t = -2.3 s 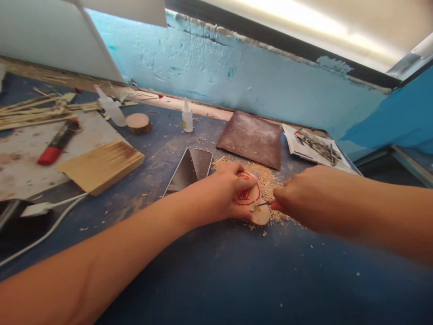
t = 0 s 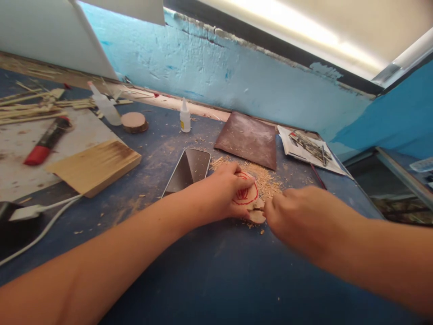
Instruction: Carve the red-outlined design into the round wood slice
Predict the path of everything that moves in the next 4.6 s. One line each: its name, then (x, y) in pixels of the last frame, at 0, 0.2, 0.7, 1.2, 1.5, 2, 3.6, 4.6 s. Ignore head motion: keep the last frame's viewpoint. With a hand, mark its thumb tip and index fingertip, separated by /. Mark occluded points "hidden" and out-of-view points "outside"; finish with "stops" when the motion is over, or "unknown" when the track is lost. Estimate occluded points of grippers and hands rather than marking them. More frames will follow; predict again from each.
right hand: (292, 217)/(286, 226) (295, 222)/(281, 225) (298, 216)/(292, 232) (293, 209)/(293, 223) (297, 212)/(296, 228) (280, 203)/(292, 216) (266, 201)/(285, 211) (276, 206)/(292, 217)

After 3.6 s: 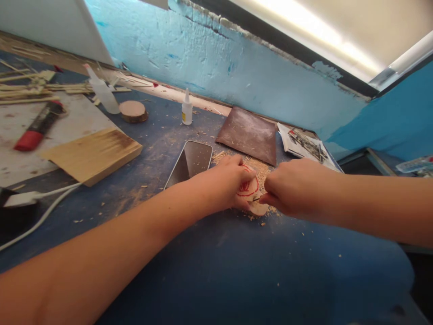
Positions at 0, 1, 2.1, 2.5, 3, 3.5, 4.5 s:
small carving chisel: (257, 200) (263, 198) (259, 198) (256, 201) (266, 195) (290, 169) (268, 189)
right hand: (268, 195)/(286, 204) (276, 200)/(291, 210) (278, 199)/(289, 208) (273, 197)/(281, 206) (264, 180)/(261, 189) (282, 153)/(277, 200) (283, 170)/(273, 202)

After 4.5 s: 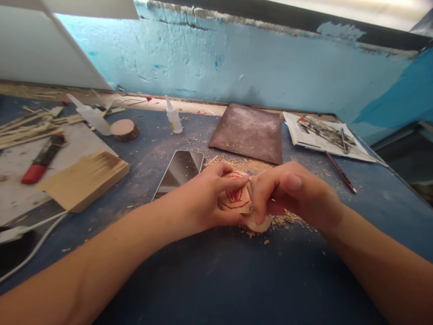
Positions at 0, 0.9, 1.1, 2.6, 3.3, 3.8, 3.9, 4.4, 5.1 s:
right hand: (269, 182)/(262, 226) (265, 156)/(298, 223) (269, 135)/(277, 214) (260, 157)/(279, 207) (280, 136)/(301, 198) (271, 134)/(283, 195) (276, 134)/(286, 195) (282, 146)/(285, 205) (287, 144)/(288, 202)

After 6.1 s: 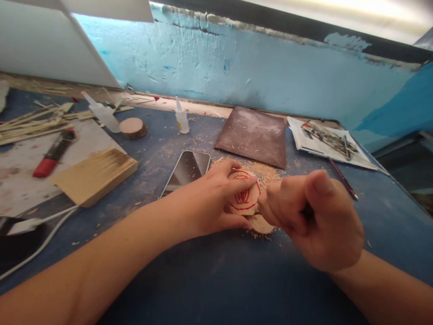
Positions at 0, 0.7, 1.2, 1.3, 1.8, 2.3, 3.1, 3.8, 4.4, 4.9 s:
small carving chisel: (258, 212) (266, 211) (264, 209) (264, 209) (262, 207) (265, 209) (264, 211) (264, 213) (261, 212) (263, 205)
left hand: (247, 225)/(256, 196) (244, 229)/(253, 190) (243, 228)/(250, 200) (241, 227)/(252, 196) (238, 223)/(253, 197) (239, 223)/(253, 197) (240, 222)/(252, 198) (240, 221)/(254, 200) (238, 219)/(253, 202) (241, 222)/(256, 192)
right hand: (308, 167)/(303, 236) (337, 171)/(321, 233) (283, 171)/(286, 222) (298, 151)/(299, 209) (299, 132)/(292, 195) (290, 132)/(291, 188) (297, 142)/(303, 197) (278, 156)/(291, 203) (277, 158)/(285, 208) (322, 142)/(312, 203)

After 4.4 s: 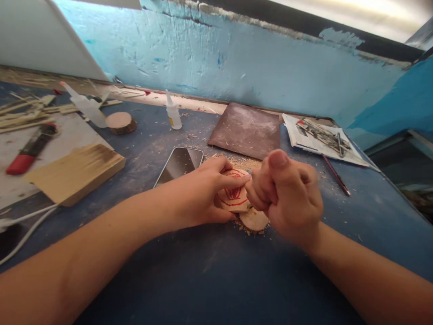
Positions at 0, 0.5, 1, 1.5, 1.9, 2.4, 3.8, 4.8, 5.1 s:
small carving chisel: (251, 208) (254, 201) (253, 200) (264, 199) (263, 198) (260, 199) (261, 194) (276, 187) (270, 191)
left hand: (232, 216)/(247, 199) (235, 219)/(250, 189) (233, 216)/(250, 189) (242, 214)/(252, 186) unknown
right hand: (268, 150)/(277, 204) (315, 131)/(305, 199) (288, 112)/(289, 175) (324, 113)/(311, 179) (335, 118)/(306, 188) (313, 118)/(294, 188) (290, 110)/(293, 169) (345, 99)/(326, 169) (315, 117)/(308, 179)

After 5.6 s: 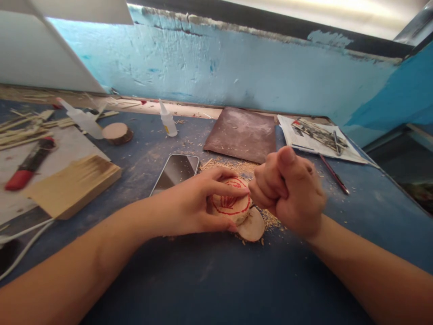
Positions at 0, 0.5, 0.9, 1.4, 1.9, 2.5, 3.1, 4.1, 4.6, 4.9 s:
small carving chisel: (252, 207) (255, 207) (251, 207) hidden hidden (250, 208) (243, 219) (242, 239) (242, 263) (243, 252)
left hand: (238, 227)/(251, 205) (237, 228)/(254, 205) (236, 228)/(248, 207) (235, 225)/(249, 211) (237, 227)/(249, 212) (236, 229)/(251, 202) (236, 231)/(249, 210) (236, 226)/(242, 219) (238, 229)/(242, 220) (236, 227)/(243, 216)
right hand: (290, 137)/(289, 197) (254, 146)/(274, 183) (285, 144)/(291, 196) (244, 153)/(265, 191) (257, 164)/(276, 203) (262, 143)/(280, 183) (289, 146)/(291, 209) (281, 166)/(285, 227) unknown

